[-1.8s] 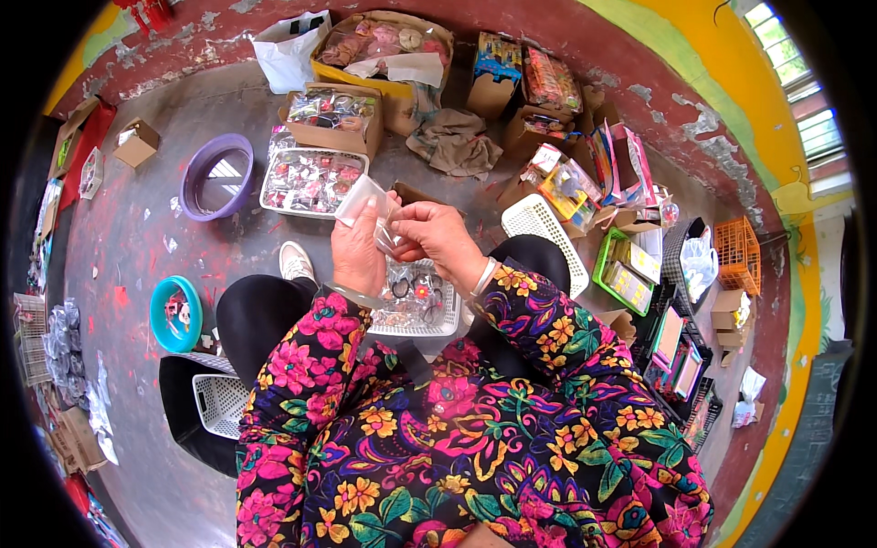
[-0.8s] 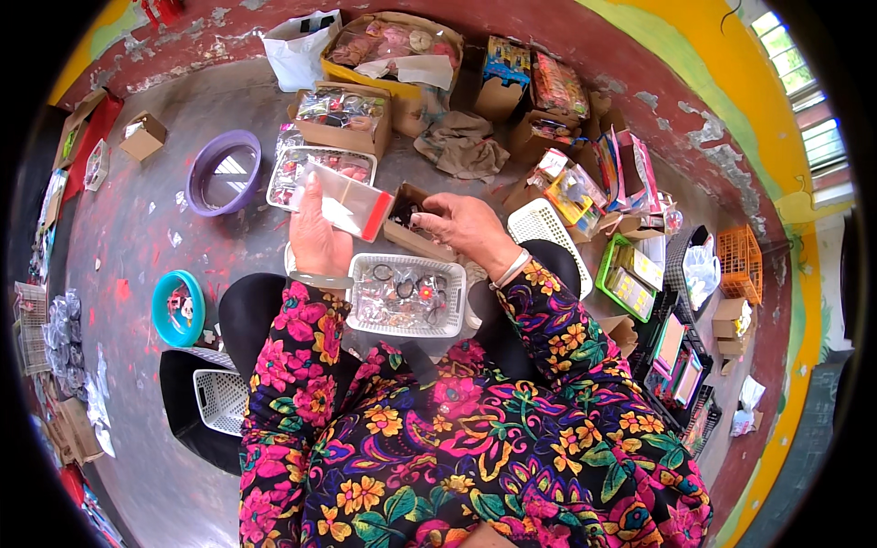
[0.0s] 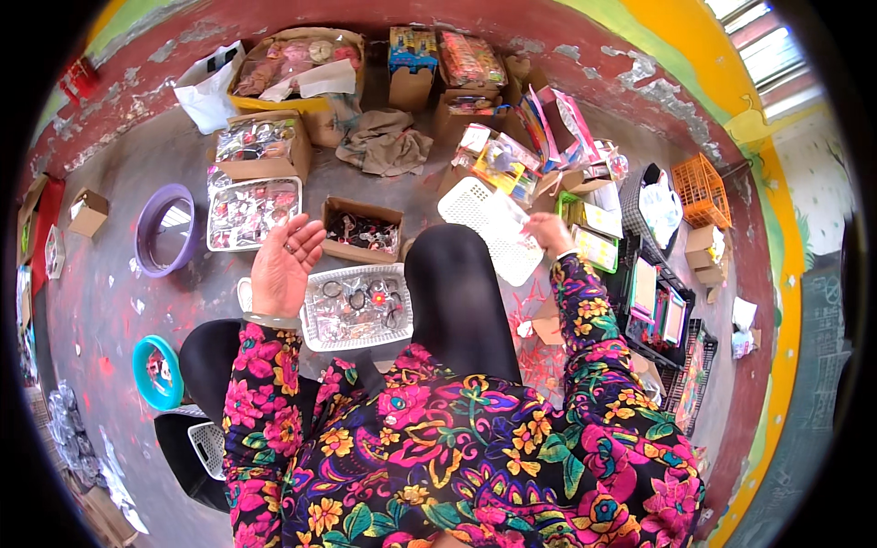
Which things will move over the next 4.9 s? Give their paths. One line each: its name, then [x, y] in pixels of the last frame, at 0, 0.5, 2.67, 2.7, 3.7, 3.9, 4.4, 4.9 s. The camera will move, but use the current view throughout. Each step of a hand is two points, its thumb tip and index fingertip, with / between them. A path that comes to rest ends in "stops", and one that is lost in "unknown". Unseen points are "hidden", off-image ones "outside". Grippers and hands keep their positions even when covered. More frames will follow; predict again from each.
small clear plastic bag with red strip: hidden [516, 211] [318, 213] [318, 214] [316, 210] [314, 214] [321, 219] [328, 218]
left hand: [277, 224]/[301, 218] [291, 228]/[312, 226] [312, 215]/[319, 213] [313, 215]/[319, 213] [309, 214]/[313, 214] [309, 215]/[312, 213] [322, 225]/[314, 203] [319, 232]/[311, 234]
right hand: [522, 220]/[522, 222] [519, 208]/[520, 219] [329, 213]/[331, 216] [329, 212]/[331, 215] [328, 209]/[322, 196] [328, 213]/[324, 203] [340, 216]/[339, 213] [345, 214]/[342, 207]

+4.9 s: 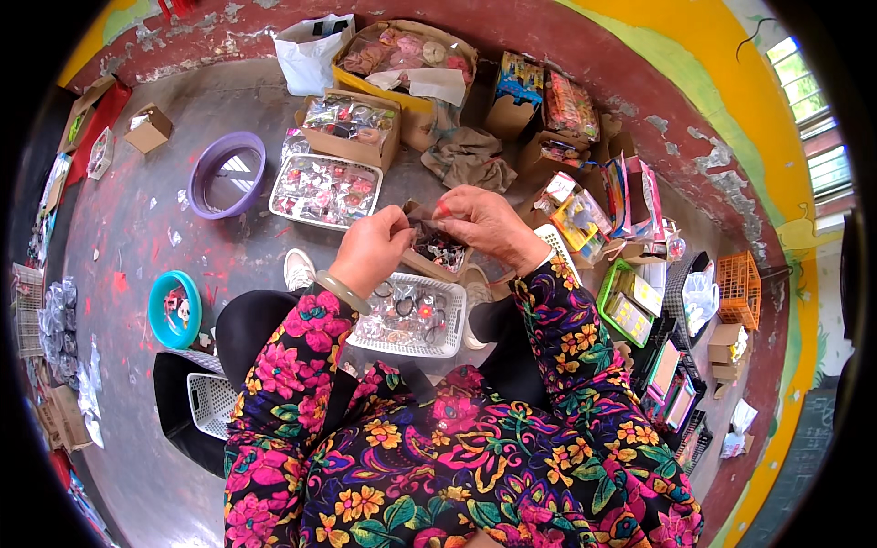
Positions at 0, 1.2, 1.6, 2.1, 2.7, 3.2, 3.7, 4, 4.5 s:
small clear plastic bag with red strip: [425, 223] [422, 216] [421, 224] [416, 229] [417, 230] [417, 231] [417, 231] [420, 231] [407, 212]
left hand: [412, 233]/[402, 233] [427, 233]/[415, 201] [421, 230]/[425, 228] [415, 225]/[423, 220] [421, 235]/[427, 224] [422, 237]/[428, 218] [423, 243]/[430, 221] [413, 229]/[423, 214] [393, 209]/[408, 201]
right hand: [444, 225]/[441, 217] [450, 214]/[447, 211] [437, 225]/[434, 218] [428, 222]/[429, 219] [428, 229]/[424, 222] [428, 232]/[418, 224] [430, 235]/[423, 231] [427, 233]/[418, 226] [420, 207]/[412, 200]

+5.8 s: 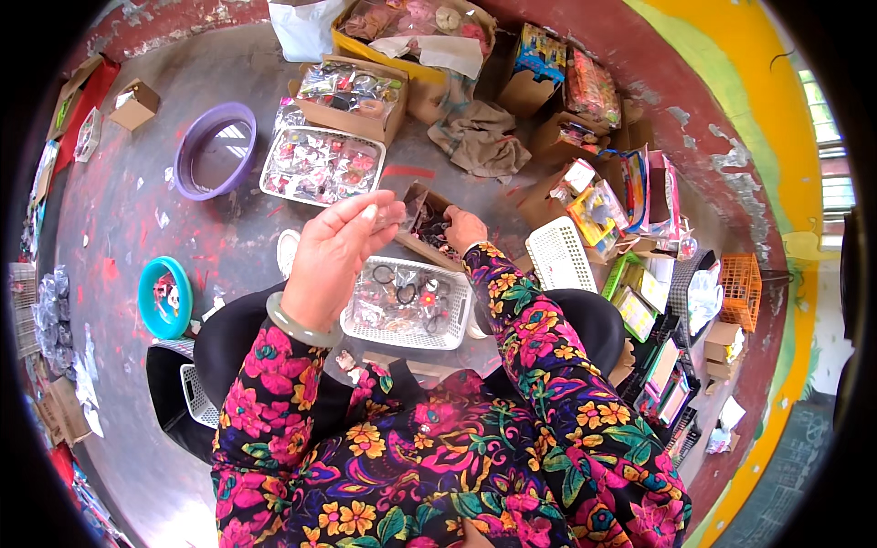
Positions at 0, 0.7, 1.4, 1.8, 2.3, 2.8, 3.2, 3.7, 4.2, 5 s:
small clear plastic bag with red strip: [385, 216] [415, 229] [436, 255] [429, 243] [426, 257] [407, 226] [414, 257] [403, 233] [411, 254] [406, 231]
black hair tie with bow and ornament: hidden [472, 183] [442, 215] [431, 209] [435, 218] [443, 188] [447, 221] [437, 205] [474, 191] [433, 193]
left hand: [370, 210]/[388, 195] [394, 203]/[412, 198] [429, 226]/[429, 222] [412, 219]/[411, 219] [424, 220]/[419, 230] [390, 188]/[402, 198] [421, 220]/[419, 202] [397, 192]/[405, 196] [419, 220]/[427, 206] [402, 198]/[418, 205]
right hand: [450, 230]/[449, 216] [485, 192]/[485, 175] [448, 237]/[447, 201] [439, 226]/[438, 215] [447, 233]/[442, 225] [448, 203]/[443, 195] [459, 234]/[454, 219] [453, 218]/[445, 203] [485, 174]/[476, 170] [452, 200]/[445, 189]

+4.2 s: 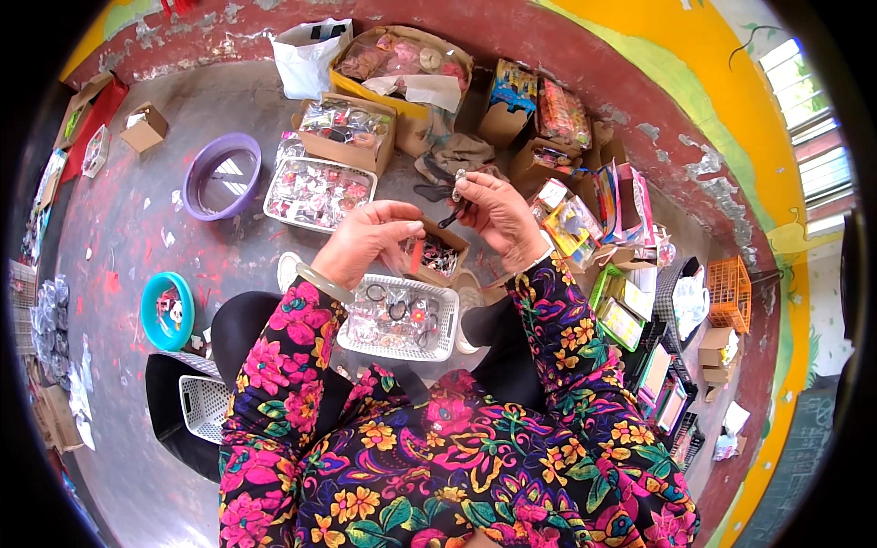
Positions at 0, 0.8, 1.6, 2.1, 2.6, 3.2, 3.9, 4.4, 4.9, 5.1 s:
small clear plastic bag with red strip: [403, 252] [399, 234] [393, 228] [408, 230] [407, 233] [408, 230] [410, 229] [417, 235] stops
black hair tie with bow and ornament: [454, 199] [420, 201] [450, 193] [445, 203] [446, 204] [441, 206] [436, 215] stops
left hand: [409, 222]/[415, 213] [395, 205]/[408, 212] [391, 203]/[404, 206] [409, 219]/[420, 210] [412, 225]/[421, 216] [403, 210]/[421, 215] [403, 208]/[422, 207] [415, 224]/[428, 215] [414, 215]/[430, 213] [416, 216]/[432, 216]
right hand: [461, 183]/[454, 181] [435, 204]/[429, 197] [464, 200]/[460, 184] [460, 210]/[453, 195] [461, 210]/[455, 194] [459, 213]/[451, 196] [457, 219]/[447, 206] [453, 224]/[445, 210] [444, 226]/[440, 213] [437, 226]/[435, 213]

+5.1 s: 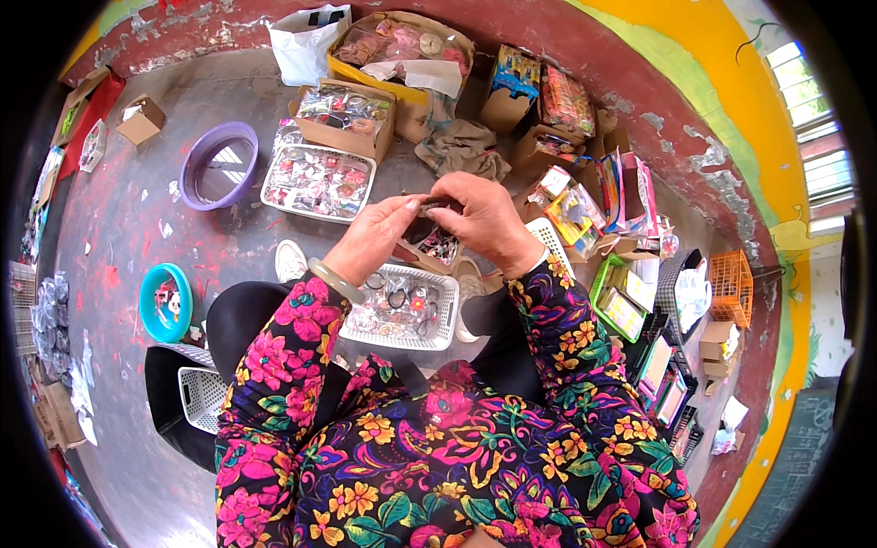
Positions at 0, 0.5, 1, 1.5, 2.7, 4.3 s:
left hand: [414, 203]/[432, 202] [411, 199]/[429, 199] [402, 195]/[424, 198] [400, 196]/[418, 191] [414, 217]/[432, 204] [413, 221]/[430, 198]
right hand: [436, 213]/[435, 200] [431, 214]/[426, 201] [438, 213]/[432, 189] [449, 198]/[446, 185] [439, 208]/[433, 207] [431, 205]/[429, 190]

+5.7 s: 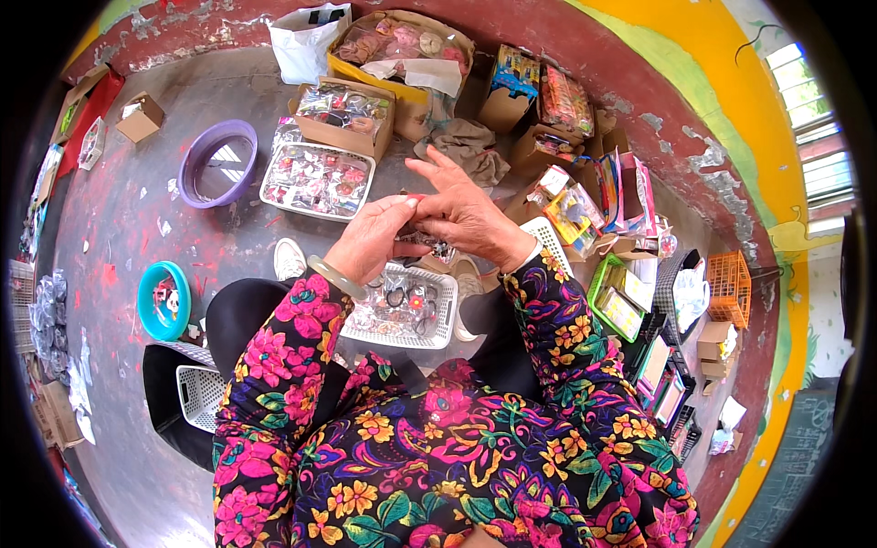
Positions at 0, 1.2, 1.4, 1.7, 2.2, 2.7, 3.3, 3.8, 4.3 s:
small clear plastic bag with red strip: [414, 226] [403, 205] [406, 203] [404, 204] [406, 204] [411, 217] [410, 209] [407, 206] [411, 197]
black hair tie with bow and ornament: [412, 225] [404, 205] [408, 205] [407, 205] [408, 202] [410, 219] [411, 212] [408, 206] [412, 193]
left hand: [410, 198]/[430, 202] [385, 183]/[408, 180] [392, 187]/[414, 184] [390, 187]/[411, 183] [392, 187]/[414, 183] [407, 198]/[426, 195] [402, 199]/[418, 191] [394, 187]/[410, 176] [392, 184]/[405, 177]
right hand: [422, 225]/[414, 215] [431, 197]/[433, 193] [432, 200]/[430, 192] [429, 197]/[423, 186] [434, 196]/[437, 189] [427, 216]/[414, 209] [427, 210]/[416, 199] [423, 194]/[417, 188] [433, 181]/[426, 184]

